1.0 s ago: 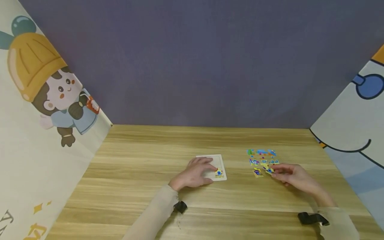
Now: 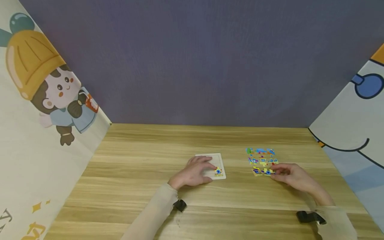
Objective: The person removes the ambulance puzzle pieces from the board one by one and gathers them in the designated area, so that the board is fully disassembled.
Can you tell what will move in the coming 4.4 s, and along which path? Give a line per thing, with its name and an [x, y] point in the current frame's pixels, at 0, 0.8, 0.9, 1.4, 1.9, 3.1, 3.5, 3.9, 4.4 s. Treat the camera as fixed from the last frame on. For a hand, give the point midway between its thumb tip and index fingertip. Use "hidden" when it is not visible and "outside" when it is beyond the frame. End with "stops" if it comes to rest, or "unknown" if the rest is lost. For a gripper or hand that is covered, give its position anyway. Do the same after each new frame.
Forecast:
right hand: [273, 174] [274, 174] [273, 173] [272, 174] [274, 174] [269, 173] [263, 170] [255, 171] [244, 173]

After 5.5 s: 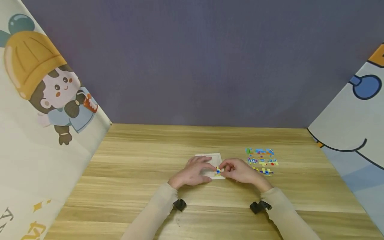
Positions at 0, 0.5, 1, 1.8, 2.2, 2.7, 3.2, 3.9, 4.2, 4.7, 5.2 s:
yellow corner puzzle piece with a blue wheel: [218, 171] [218, 173] [218, 172] [218, 172] [219, 172] [219, 172] [219, 172] [219, 172] [221, 172] [224, 173] [227, 174]
right hand: [222, 173] [222, 175] [222, 175] [222, 175] [222, 175] [223, 175] [223, 175] [223, 175] [224, 175] [228, 176] [231, 176]

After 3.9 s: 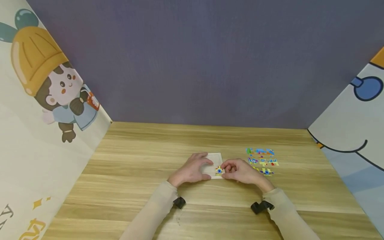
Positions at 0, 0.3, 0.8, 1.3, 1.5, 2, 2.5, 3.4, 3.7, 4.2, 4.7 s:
yellow corner puzzle piece with a blue wheel: [220, 171] [221, 171] [224, 172] [227, 173] [228, 173] [238, 170] [247, 169] [274, 171] [276, 172] [280, 174] [279, 175]
right hand: [224, 174] [225, 174] [228, 174] [231, 175] [233, 175] [242, 173] [252, 172] [280, 173] [282, 174] [285, 176] [285, 177]

